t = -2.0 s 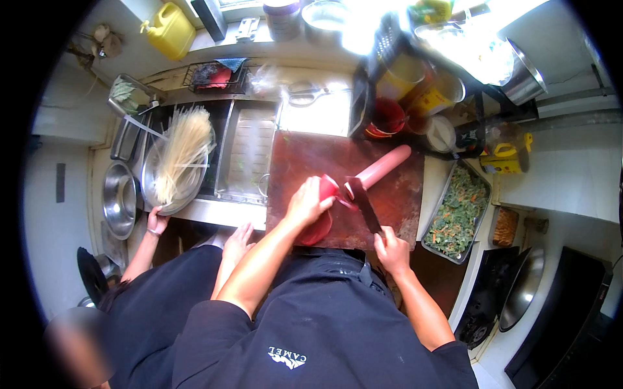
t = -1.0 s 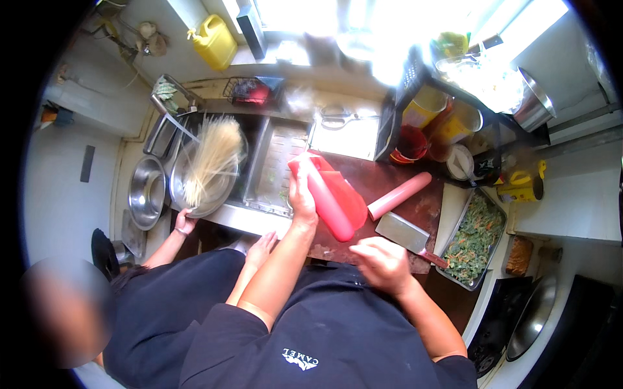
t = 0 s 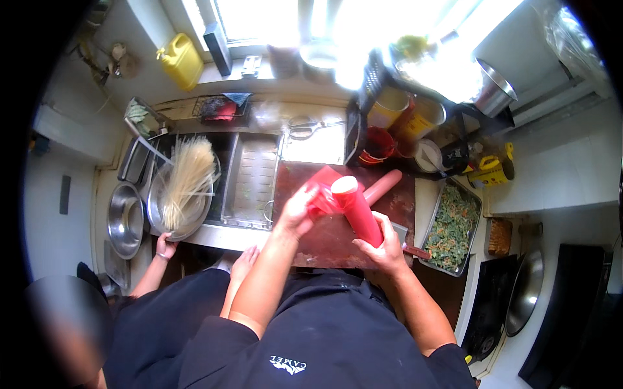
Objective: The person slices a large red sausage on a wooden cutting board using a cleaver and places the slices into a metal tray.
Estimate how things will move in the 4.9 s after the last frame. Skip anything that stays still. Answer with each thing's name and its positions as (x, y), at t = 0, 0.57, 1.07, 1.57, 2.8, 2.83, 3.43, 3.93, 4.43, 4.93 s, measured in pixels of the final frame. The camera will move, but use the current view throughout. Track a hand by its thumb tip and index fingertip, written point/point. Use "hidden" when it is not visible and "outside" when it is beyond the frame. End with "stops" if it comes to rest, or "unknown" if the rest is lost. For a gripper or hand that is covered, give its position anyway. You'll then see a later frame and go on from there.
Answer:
cleaver with wooden handle: (400, 236) (400, 236) (400, 236) (400, 236) (406, 229) (405, 228) (374, 220) (332, 223) (328, 222) (318, 219)
peeled pink sausage: (383, 187) (383, 187) (383, 187) (383, 187) (344, 221) (343, 223) (345, 230) (339, 231) stops
sausage in red plastic casing: (357, 211) (384, 224) (437, 220) (423, 207) stops
left hand: (315, 183)/(324, 177) (353, 196)/(352, 191) (427, 238)/(423, 228) (418, 219)/(419, 210) (329, 230)/(340, 212) (330, 232)/(342, 215) (333, 233)/(336, 227) (335, 237)/(339, 229) stops
right hand: (355, 242)/(368, 212) (377, 256)/(398, 226) (417, 242)/(441, 225) (416, 221)/(427, 207) (403, 261)/(407, 253) (402, 260)/(406, 252) (394, 245)/(397, 242) (369, 242)/(368, 235) (367, 242)/(370, 236) (361, 237)/(366, 233)

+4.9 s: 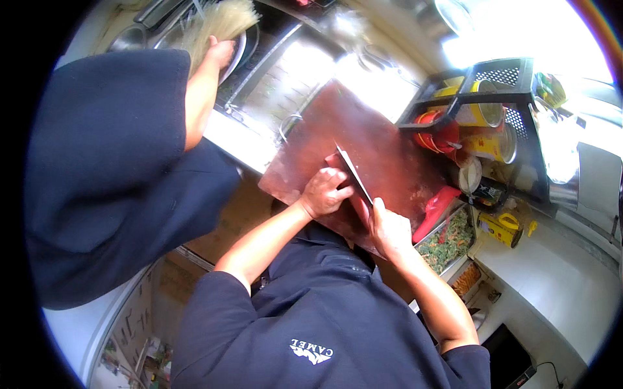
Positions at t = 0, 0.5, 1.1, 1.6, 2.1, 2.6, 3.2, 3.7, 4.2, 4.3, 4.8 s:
cleaver with wooden handle: (355, 176) (354, 178) (353, 177) (352, 171) (369, 201) (368, 204) (360, 212) (404, 185) (397, 215) (391, 210) (389, 200)
peeled pink sausage: (352, 188) (350, 188) (348, 188) (346, 184) (357, 192) (356, 192) (361, 189) (378, 179) (377, 184) (378, 184) (365, 180)
left hand: (344, 193)/(351, 190) (345, 195)/(352, 193) (347, 200)/(356, 196) (353, 205)/(359, 201) (353, 205)/(360, 201) (352, 206)/(358, 203) (347, 206)/(354, 201) (366, 187)/(385, 171) (370, 193)/(394, 176) (364, 196)/(393, 177) (342, 190)/(372, 157)
right hand: (370, 211)/(377, 210) (368, 212)/(373, 208) (365, 209)/(369, 205) (364, 208)/(372, 204) (384, 235)/(396, 231) (386, 243)/(392, 240) (379, 238)/(382, 235) (411, 219)/(415, 215) (386, 242)/(390, 239) (381, 241)/(386, 237) (378, 232)/(386, 226)

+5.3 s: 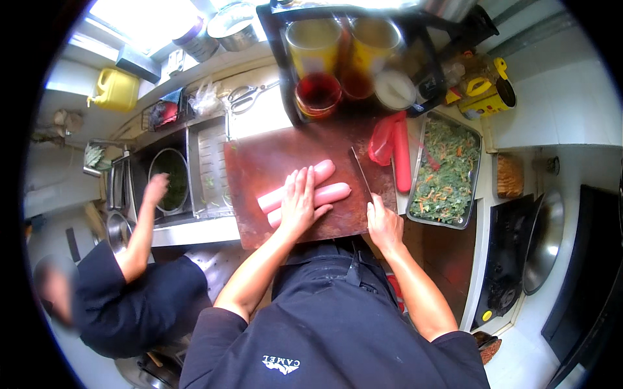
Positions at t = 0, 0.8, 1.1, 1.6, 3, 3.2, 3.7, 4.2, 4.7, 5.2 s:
cleaver with wooden handle: (361, 172) (349, 179) (344, 184) (344, 181) (341, 183) (340, 181) (336, 186) (334, 185) (330, 185) (328, 182)
left hand: (327, 207)/(308, 167) (331, 198)/(336, 175) (332, 194)/(337, 186) (333, 194)/(336, 187) (328, 197)/(330, 190) (326, 198)/(328, 191) (325, 197)/(327, 189) (323, 198)/(323, 191) (319, 200)/(319, 193) (317, 201)/(317, 195)
right hand: (369, 205)/(371, 194) (360, 210)/(363, 205) (358, 215)/(362, 209) (355, 209)/(361, 207) (351, 210)/(359, 209) (352, 209)/(360, 208) (347, 213)/(355, 211) (346, 212)/(354, 210) (346, 212)/(353, 208) (342, 209)/(349, 207)

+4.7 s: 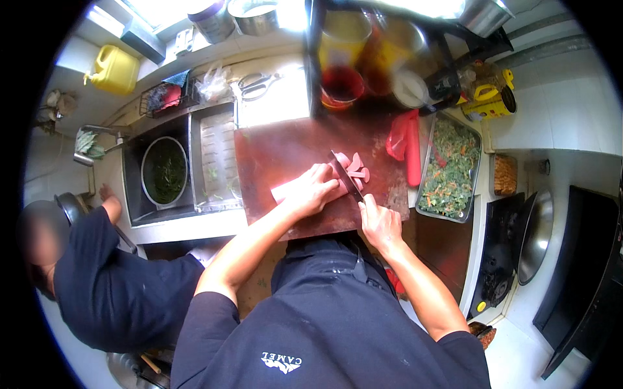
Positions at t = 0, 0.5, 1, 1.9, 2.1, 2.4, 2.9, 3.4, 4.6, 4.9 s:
cleaver with wooden handle: (346, 178) (342, 175) (339, 180) (336, 179) (337, 182) (332, 182) (331, 181) (327, 182) (322, 184) (316, 186)
left hand: (334, 193)/(334, 186) (332, 194)/(333, 187) (330, 194)/(331, 187) (323, 196)/(325, 189) (322, 196)/(324, 187) (321, 196)/(324, 188) (318, 198)/(321, 189) (315, 199)/(317, 190) (307, 203)/(308, 194) (307, 203)/(306, 196)
right hand: (361, 205)/(368, 202) (356, 203)/(363, 201) (350, 205)/(357, 201) (350, 207)/(357, 202) (351, 210)/(358, 205) (345, 207)/(352, 203) (343, 211)/(350, 207) (341, 210)/(349, 206) (337, 212)/(343, 206) (329, 214)/(336, 207)

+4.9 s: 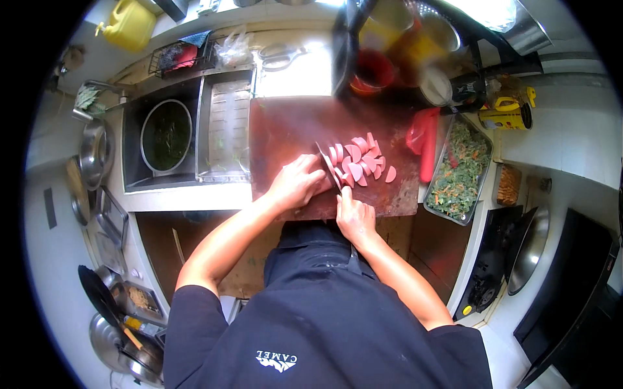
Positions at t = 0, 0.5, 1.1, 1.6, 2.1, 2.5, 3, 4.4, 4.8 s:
cleaver with wooden handle: (329, 167) (329, 168) (326, 171) (325, 166) (315, 169) (316, 171) (313, 169) (303, 171) (301, 173)
peeled pink sausage: (315, 178) (315, 179) (313, 180) (311, 181) (307, 182) (306, 183) (304, 184) (297, 187) (295, 188)
left hand: (319, 184)/(319, 176) (316, 186)/(317, 177) (310, 188)/(314, 178) (311, 188)/(312, 179) (311, 189)/(309, 180) (309, 190)/(305, 182) (309, 189)/(303, 182) (298, 191)/(297, 185) (296, 193)/(298, 185)
right hand: (339, 198)/(346, 192) (340, 200)/(347, 195) (340, 201)/(346, 196) (338, 196)/(343, 184) (328, 200)/(335, 195) (330, 199)/(337, 192) (329, 195)/(335, 189) (321, 197)/(327, 189) (319, 205)/(325, 198)

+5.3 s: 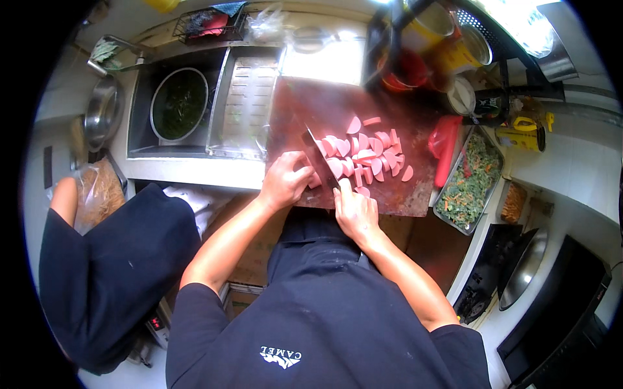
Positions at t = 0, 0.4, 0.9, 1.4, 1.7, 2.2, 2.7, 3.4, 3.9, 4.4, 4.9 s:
cleaver with wooden handle: (320, 160) (317, 162) (328, 154) (336, 152) (323, 168) (315, 175) (317, 166) (352, 141) (341, 130) hidden hidden
peeled pink sausage: (311, 176) (312, 178) (311, 178) (316, 159) (311, 178) (311, 187) (315, 182) hidden hidden hidden hidden
left hand: (309, 177)/(311, 171) (308, 180)/(312, 174) (307, 172)/(309, 163) (319, 152)/(317, 143) (300, 179)/(305, 172) (307, 190)/(314, 183) (310, 185)/(315, 176) (302, 175)/(299, 167) outside (288, 388)/outside (145, 327)/(140, 328)
right hand: (336, 192)/(341, 185) (330, 196)/(338, 192) (342, 186)/(347, 180) (347, 183)/(352, 177) (341, 201)/(347, 198) (333, 207)/(339, 203) (335, 194)/(339, 188) (372, 176)/(384, 158) (385, 159)/(392, 146) (359, 182)/(361, 171) (259, 209)/(255, 198)

